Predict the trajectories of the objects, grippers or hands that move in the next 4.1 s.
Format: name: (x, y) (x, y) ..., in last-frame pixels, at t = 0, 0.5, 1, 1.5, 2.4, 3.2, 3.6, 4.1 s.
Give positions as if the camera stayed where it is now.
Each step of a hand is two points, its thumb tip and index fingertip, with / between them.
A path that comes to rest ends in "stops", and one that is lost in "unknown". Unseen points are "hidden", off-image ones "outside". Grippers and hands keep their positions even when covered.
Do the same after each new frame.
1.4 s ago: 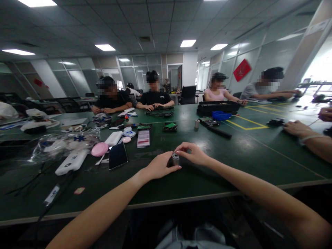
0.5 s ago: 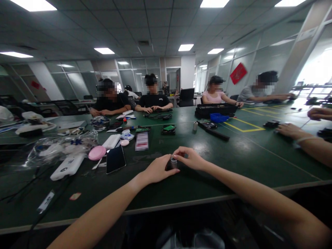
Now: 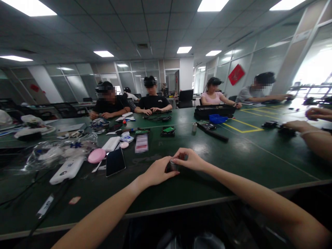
right hand: (173, 161)/(174, 160) (175, 156)/(174, 156) (183, 159)/(181, 157) (180, 148)/(178, 149) (173, 158)/(172, 159) (181, 156)/(179, 154) (183, 160)/(182, 156) (174, 157)/(172, 157)

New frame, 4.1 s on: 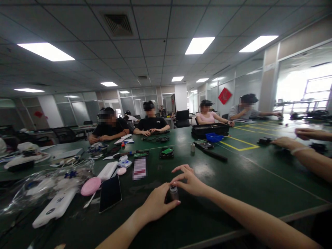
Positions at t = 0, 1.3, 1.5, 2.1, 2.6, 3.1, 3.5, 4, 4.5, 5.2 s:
right hand: (174, 183)/(171, 183) (185, 184)/(185, 182) (186, 187)/(185, 183) (174, 183)/(172, 182) (172, 187)/(172, 188) (174, 181)/(174, 182) (185, 184)/(185, 182) (176, 176)/(175, 176) (173, 189)/(171, 187) (184, 182)/(183, 181)

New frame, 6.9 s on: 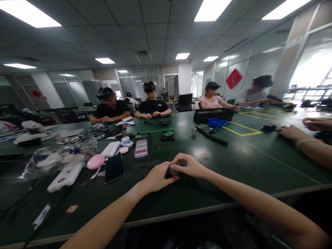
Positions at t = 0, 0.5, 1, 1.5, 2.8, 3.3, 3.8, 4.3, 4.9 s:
right hand: (173, 167)/(172, 165) (172, 166)/(171, 164) (173, 164)/(172, 164) (184, 164)/(183, 162) (173, 163)/(172, 164) (172, 166)/(173, 166) (176, 158)/(175, 158) (183, 165)/(184, 162) (175, 163)/(174, 162)

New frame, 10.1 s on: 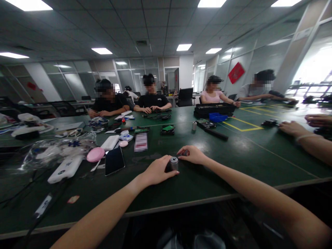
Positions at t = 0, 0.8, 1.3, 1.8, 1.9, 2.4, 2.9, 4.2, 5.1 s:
right hand: (180, 158)/(178, 154) (176, 157)/(180, 157) (175, 160)/(179, 161) (174, 160)/(179, 163) (174, 161)/(179, 164) (176, 157)/(177, 160) (175, 160)/(176, 160) (181, 153)/(182, 154) (180, 154)/(181, 156)

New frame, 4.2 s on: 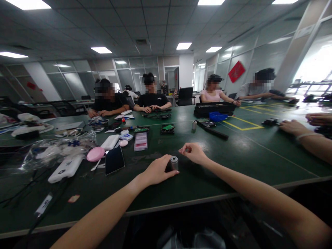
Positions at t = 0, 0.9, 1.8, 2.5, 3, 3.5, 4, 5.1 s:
right hand: (181, 152)/(182, 153) (180, 153)/(181, 155) (176, 159)/(181, 159) (176, 158)/(179, 159) (175, 159)/(177, 160) (175, 159)/(177, 161) (175, 160)/(176, 160) (176, 162)/(177, 164)

